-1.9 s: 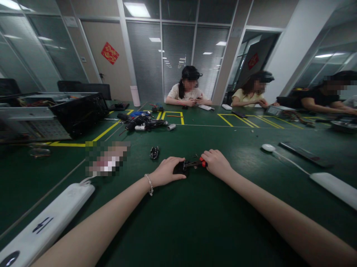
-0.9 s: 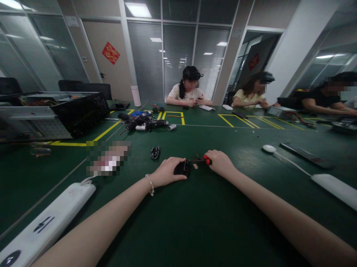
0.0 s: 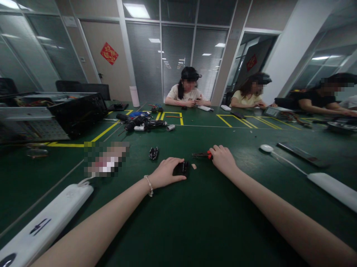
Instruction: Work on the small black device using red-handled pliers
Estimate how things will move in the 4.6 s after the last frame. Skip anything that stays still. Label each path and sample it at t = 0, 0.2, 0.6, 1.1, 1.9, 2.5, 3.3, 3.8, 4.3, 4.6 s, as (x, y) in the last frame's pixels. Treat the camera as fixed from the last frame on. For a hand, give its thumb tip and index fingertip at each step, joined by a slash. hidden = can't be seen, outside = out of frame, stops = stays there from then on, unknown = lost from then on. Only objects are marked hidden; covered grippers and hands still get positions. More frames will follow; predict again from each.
red-handled pliers: (209, 155) (208, 155) (208, 155) (200, 163) stops
right hand: (215, 154)/(211, 152) (215, 155)/(210, 152) (214, 157)/(209, 152) (205, 164)/(198, 159) (205, 162)/(200, 161) stops

